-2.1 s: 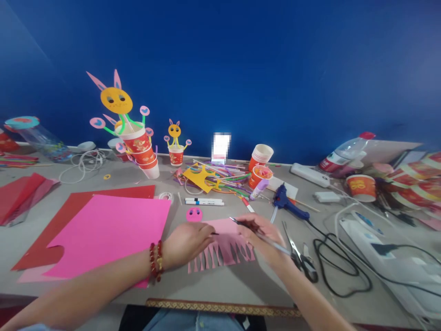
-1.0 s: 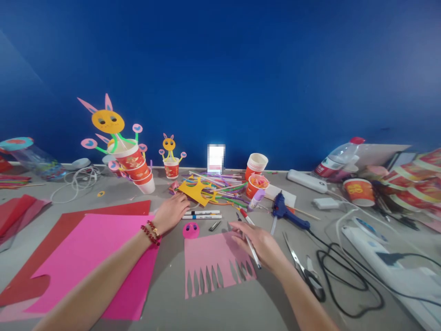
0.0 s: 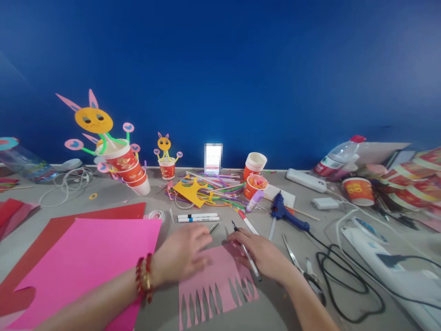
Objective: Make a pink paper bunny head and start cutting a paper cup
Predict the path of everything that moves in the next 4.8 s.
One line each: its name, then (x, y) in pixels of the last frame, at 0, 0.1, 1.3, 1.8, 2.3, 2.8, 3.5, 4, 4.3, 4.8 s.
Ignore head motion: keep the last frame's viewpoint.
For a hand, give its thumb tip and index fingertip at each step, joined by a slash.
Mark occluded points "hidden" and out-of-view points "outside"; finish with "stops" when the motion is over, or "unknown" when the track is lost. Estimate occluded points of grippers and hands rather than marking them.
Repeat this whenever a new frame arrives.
clear pen with black grip: (247, 252) (247, 251) (261, 252) (256, 254) (254, 265) (252, 276) (253, 279) (254, 272) stops
light pink paper with cut edge: (216, 284) (222, 279) (221, 259) (221, 261) (217, 264) stops
left hand: (211, 258)/(212, 243) (217, 294)/(222, 260) (215, 315)/(224, 263) (216, 309)/(222, 267) (207, 268)/(217, 258) (208, 273)/(220, 260) (208, 271)/(217, 261) (207, 262)/(215, 251) (187, 201)/(196, 188) (185, 179)/(191, 175)
right hand: (238, 254)/(229, 244) (239, 254)/(229, 245) (241, 238)/(229, 231) (236, 237)/(228, 232) (235, 249)/(234, 246) (232, 264)/(231, 265) (231, 270)/(233, 277) (232, 264)/(230, 267) stops

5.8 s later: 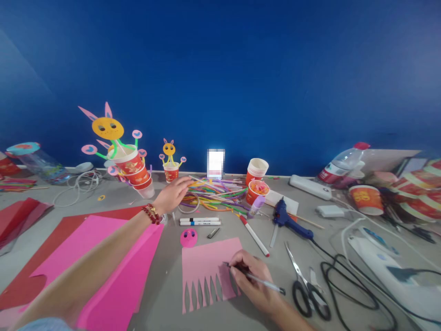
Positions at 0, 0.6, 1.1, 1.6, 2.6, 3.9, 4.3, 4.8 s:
clear pen with black grip: (256, 278) (257, 272) (257, 286) (251, 282) stops
left hand: (188, 189)/(195, 183) (201, 279)/(214, 274) (200, 300)/(217, 285) (200, 293)/(216, 284) stops
right hand: (233, 267)/(233, 272) (235, 262)/(235, 269) (234, 280)/(233, 282) (232, 274)/(232, 282) (231, 273)/(230, 280) (231, 273)/(230, 281) (232, 274)/(231, 283) (231, 277)/(231, 286)

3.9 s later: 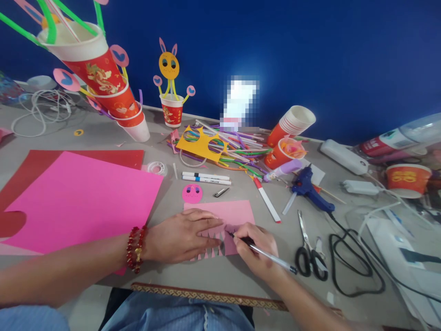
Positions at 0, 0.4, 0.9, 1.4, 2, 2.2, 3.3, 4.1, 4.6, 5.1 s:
clear pen with black grip: (262, 253) (263, 253) (264, 255) (265, 257) (265, 258) (266, 258) (271, 250) (264, 248) stops
right hand: (240, 237)/(239, 246) (241, 239)/(240, 248) (240, 242)/(240, 251) (241, 245)/(241, 254) (242, 249)/(243, 257) (243, 250)/(245, 259) (248, 240)/(247, 251) (242, 235)/(240, 243) stops

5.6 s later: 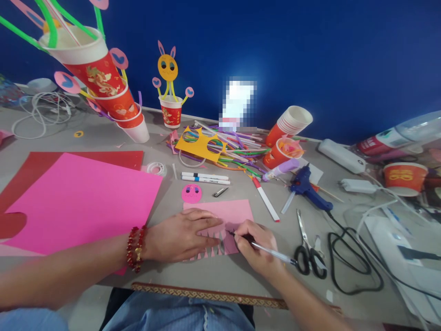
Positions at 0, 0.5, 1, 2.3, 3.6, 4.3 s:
clear pen with black grip: (263, 248) (264, 249) (265, 250) (267, 253) (266, 256) (270, 245)
right hand: (242, 235)/(241, 245) (243, 236)/(242, 246) (244, 238)/(244, 248) (243, 244)/(246, 254) (243, 251)/(247, 260) (248, 234)/(248, 240)

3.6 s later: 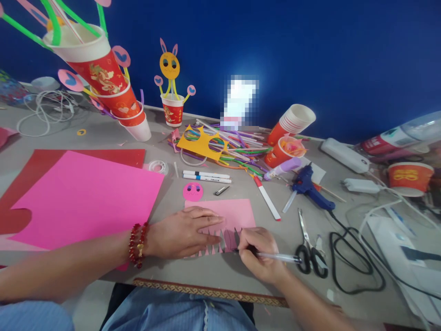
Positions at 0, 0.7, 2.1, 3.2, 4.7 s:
clear pen with black grip: (267, 255) (271, 243) (268, 245) (268, 247) (271, 250)
right hand: (244, 249)/(248, 258) (249, 233)/(249, 239) (247, 232)/(245, 241) (247, 237)/(247, 246) (247, 245)/(254, 255)

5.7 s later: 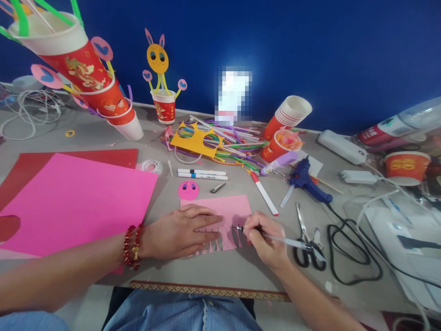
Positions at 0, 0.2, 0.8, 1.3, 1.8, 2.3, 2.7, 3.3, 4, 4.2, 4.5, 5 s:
clear pen with black grip: (274, 237) (269, 239) (267, 239) (267, 240) (269, 240) (270, 241) (270, 242) (271, 243) (277, 243) (279, 250) (273, 254) (272, 254)
right hand: (250, 229)/(250, 239) (245, 227)/(246, 237) (244, 227)/(244, 237) (246, 227)/(246, 238) (247, 229)/(247, 239) (247, 231)/(250, 242) (247, 232)/(250, 243) (247, 233)/(250, 243) (250, 237)/(255, 246) (251, 244)/(255, 254) (251, 248)/(254, 259) (251, 248)/(255, 259)

